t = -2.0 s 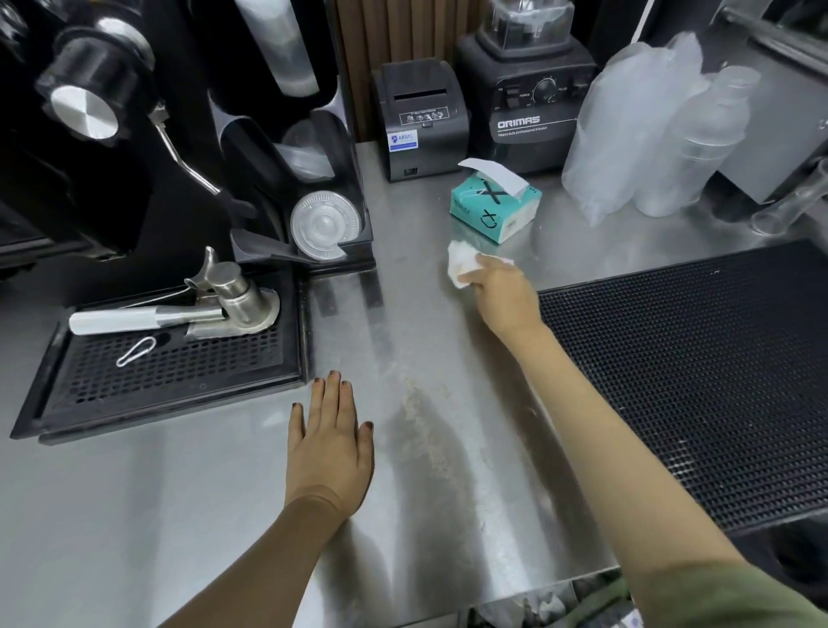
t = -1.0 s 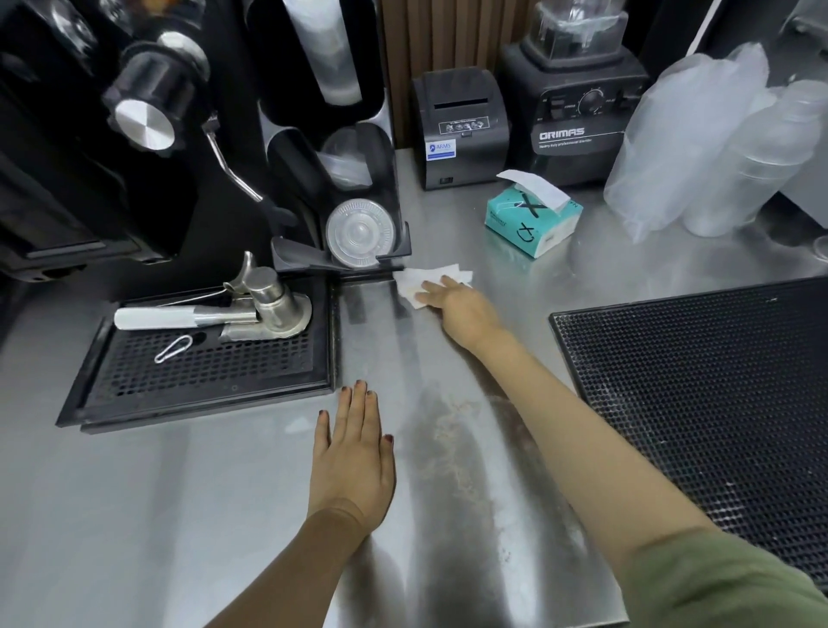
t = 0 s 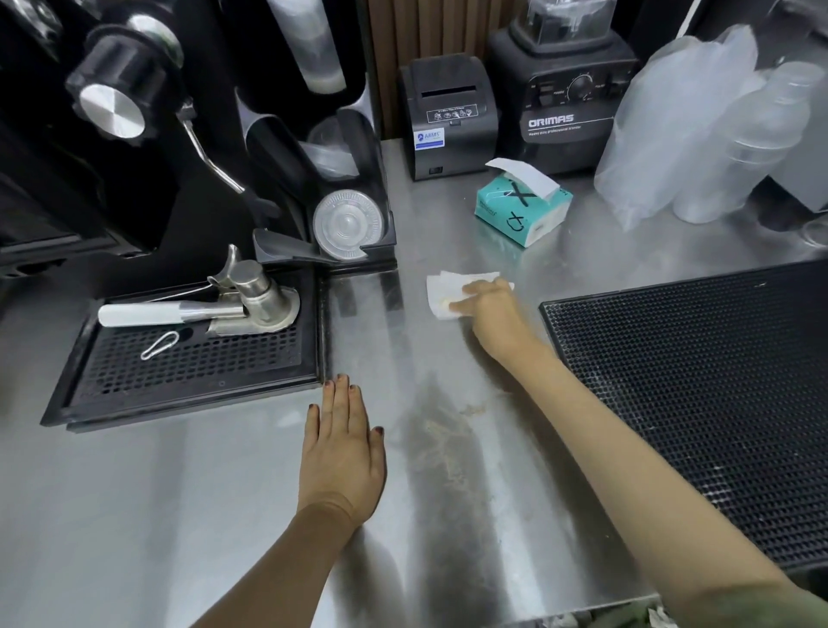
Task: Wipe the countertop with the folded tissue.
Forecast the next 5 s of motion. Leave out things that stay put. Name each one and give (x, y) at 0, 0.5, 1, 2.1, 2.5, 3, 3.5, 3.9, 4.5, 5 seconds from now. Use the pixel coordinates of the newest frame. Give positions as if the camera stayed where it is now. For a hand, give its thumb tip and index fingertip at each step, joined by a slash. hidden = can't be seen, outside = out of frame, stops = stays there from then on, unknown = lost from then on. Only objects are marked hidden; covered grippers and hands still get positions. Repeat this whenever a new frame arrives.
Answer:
folded white tissue: (455, 291) (422, 402) (427, 343) (504, 337) (470, 414) (512, 321) (497, 379) (438, 286) (420, 381) (464, 288)
right hand: (461, 302)/(458, 295) (442, 419)/(430, 418) (440, 354)/(439, 356) (520, 368)/(513, 356) (487, 439)/(484, 434) (514, 341)/(514, 342) (518, 423)/(494, 402) (442, 303)/(452, 302) (447, 397)/(438, 400) (477, 302)/(478, 299)

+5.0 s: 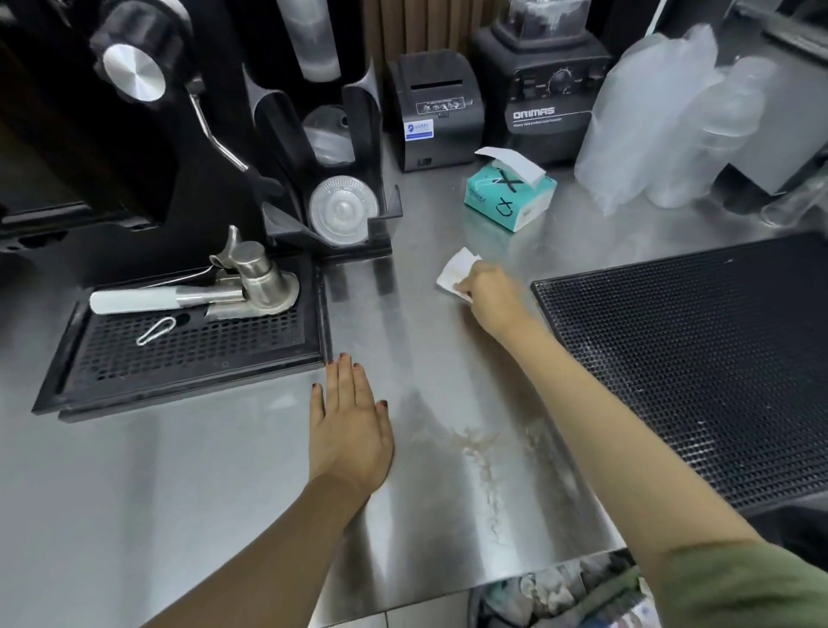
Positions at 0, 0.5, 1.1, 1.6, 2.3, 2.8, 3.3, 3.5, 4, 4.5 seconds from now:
folded white tissue: (458, 272) (456, 406) (400, 387) (476, 469) (478, 449) (520, 352) (543, 363) (561, 414) (569, 430) (498, 356)
left hand: (375, 395)/(351, 354) (375, 394)/(352, 355) (358, 496)/(328, 444) (363, 483)/(346, 450) (397, 465)/(381, 414) stops
right hand: (472, 285)/(472, 282) (493, 432)/(467, 424) (420, 401)/(409, 390) (499, 490)/(494, 499) (495, 477)/(504, 480) (541, 374)/(524, 361) (565, 384)/(551, 372) (584, 436)/(571, 433) (582, 459)/(574, 450) (523, 367)/(511, 357)

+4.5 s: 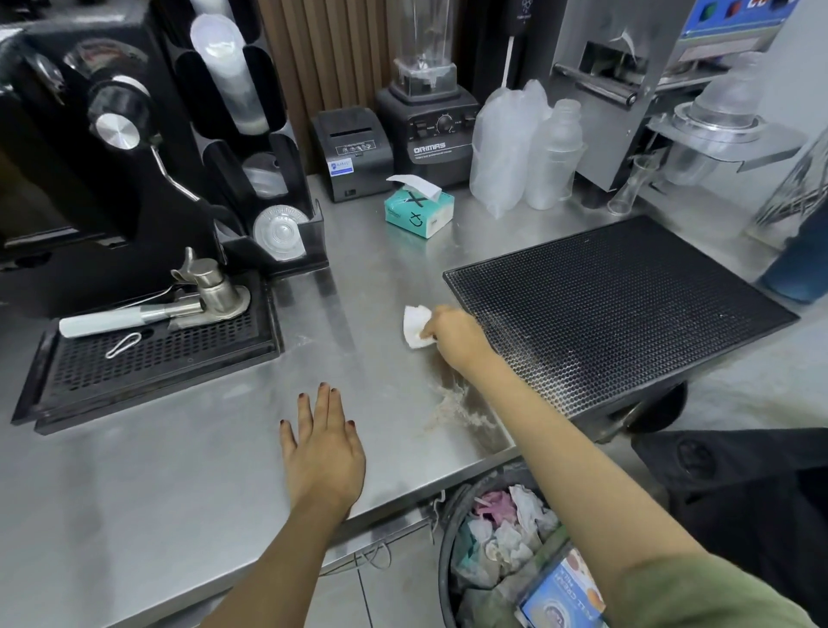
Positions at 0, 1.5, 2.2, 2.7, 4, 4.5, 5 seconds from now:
folded white tissue: (418, 326) (380, 356) (443, 345) (459, 339) (417, 302) (503, 460) (428, 292)
right hand: (437, 331)/(429, 327) (392, 362)/(398, 356) (463, 356)/(455, 350) (477, 351)/(467, 346) (435, 310)/(427, 304) (553, 490)/(516, 483) (449, 302)/(443, 299)

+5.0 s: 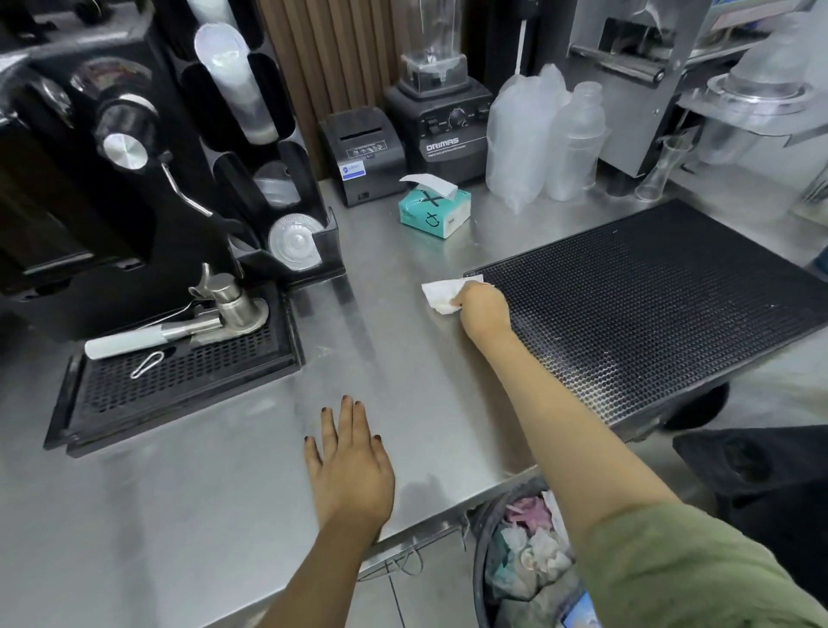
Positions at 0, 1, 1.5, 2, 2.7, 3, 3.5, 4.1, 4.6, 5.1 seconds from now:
folded white tissue: (446, 294) (520, 432) (413, 350) (558, 480) (674, 458) (702, 474) (750, 440) (696, 516) (584, 511) (330, 546)
left hand: (369, 430)/(351, 393) (365, 429)/(347, 392) (365, 429)/(347, 392) (365, 435)/(365, 412) (660, 429)/(647, 420) (680, 398)/(661, 408) (657, 404)/(676, 406) (633, 473)/(669, 460) (541, 509)/(537, 461) (297, 556)/(280, 511)
right hand: (469, 303)/(462, 300) (543, 454)/(524, 444) (419, 364)/(429, 372) (587, 504)/(564, 497) (722, 445)/(695, 457) (738, 470)/(739, 482) (795, 442)/(785, 446) (723, 485)/(757, 485) (611, 492)/(629, 480) (341, 537)/(363, 418)

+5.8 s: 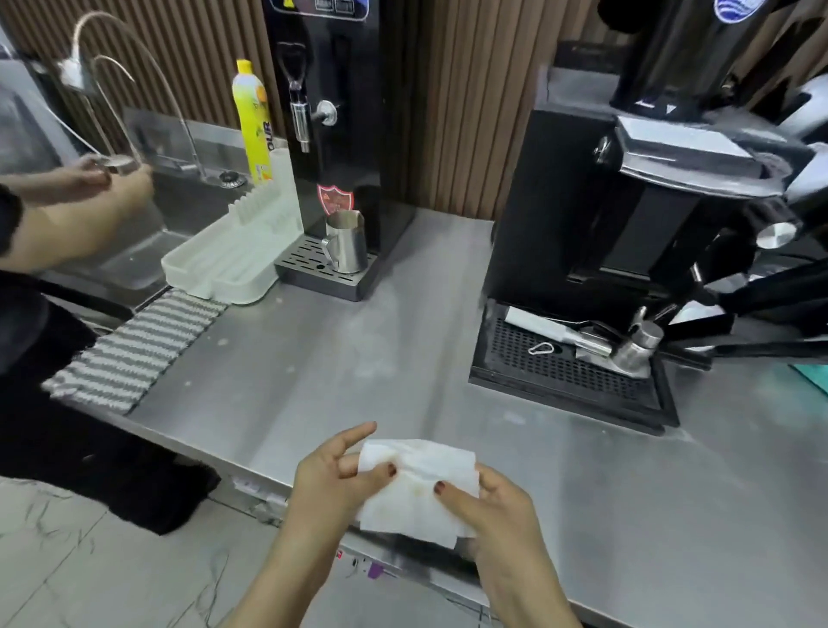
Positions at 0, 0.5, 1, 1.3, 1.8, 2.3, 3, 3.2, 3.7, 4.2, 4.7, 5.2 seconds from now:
folded white tissue: (417, 489) (369, 406) (249, 374) (148, 367) (112, 362) (108, 368) (110, 370) (107, 365) (260, 335) (333, 352) (169, 353) (97, 372)
left hand: (393, 470)/(382, 426) (351, 410)/(332, 378) (233, 381)/(252, 380) (135, 371)/(147, 366) (99, 362)/(98, 361) (100, 369)/(98, 373) (104, 370)/(102, 376) (107, 360)/(99, 374) (239, 326)/(254, 320) (320, 342)/(336, 339) (155, 346)/(159, 348) (99, 375)/(54, 383)
right hand: (431, 496)/(432, 473) (380, 398)/(372, 387) (260, 369)/(247, 353) (168, 364)/(157, 359) (148, 341)/(152, 327) (115, 363)/(153, 365) (111, 369)/(159, 372) (109, 362)/(157, 356) (276, 341)/(285, 340) (351, 360)/(344, 350) (190, 351)/(183, 347) (108, 367)/(136, 363)

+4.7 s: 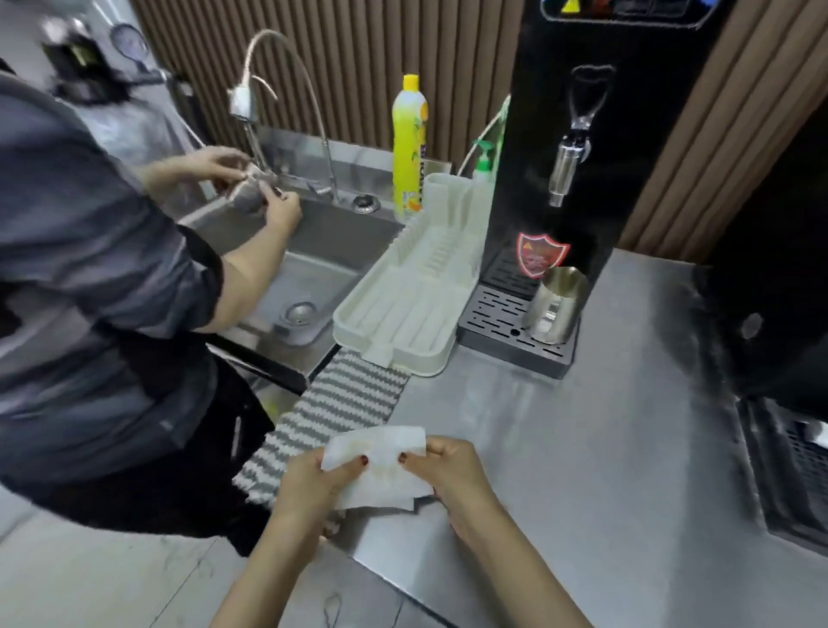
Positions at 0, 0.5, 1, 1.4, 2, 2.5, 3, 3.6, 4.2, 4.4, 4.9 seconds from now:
folded white tissue: (378, 466) (285, 474) (288, 473) (293, 466) (495, 466) (696, 536) (760, 561) (661, 495) (692, 387) (641, 400) (632, 453)
left hand: (363, 458)/(365, 459) (283, 474)/(250, 496) (283, 473)/(258, 493) (289, 470)/(272, 491) (490, 452)/(504, 438) (668, 516)/(661, 511) (778, 559)/(778, 568) (617, 438)/(604, 408) (609, 432)/(605, 403) (602, 434)/(598, 407) (611, 430)/(605, 399)
right hand: (399, 463)/(394, 458) (302, 474)/(317, 455) (300, 473)/(332, 460) (293, 512)/(311, 447) (534, 473)/(518, 470) (720, 558)/(711, 537) (785, 530)/(712, 518) (717, 503)/(692, 468) (693, 419)/(698, 408) (663, 428)/(654, 413) (655, 468)/(640, 463)

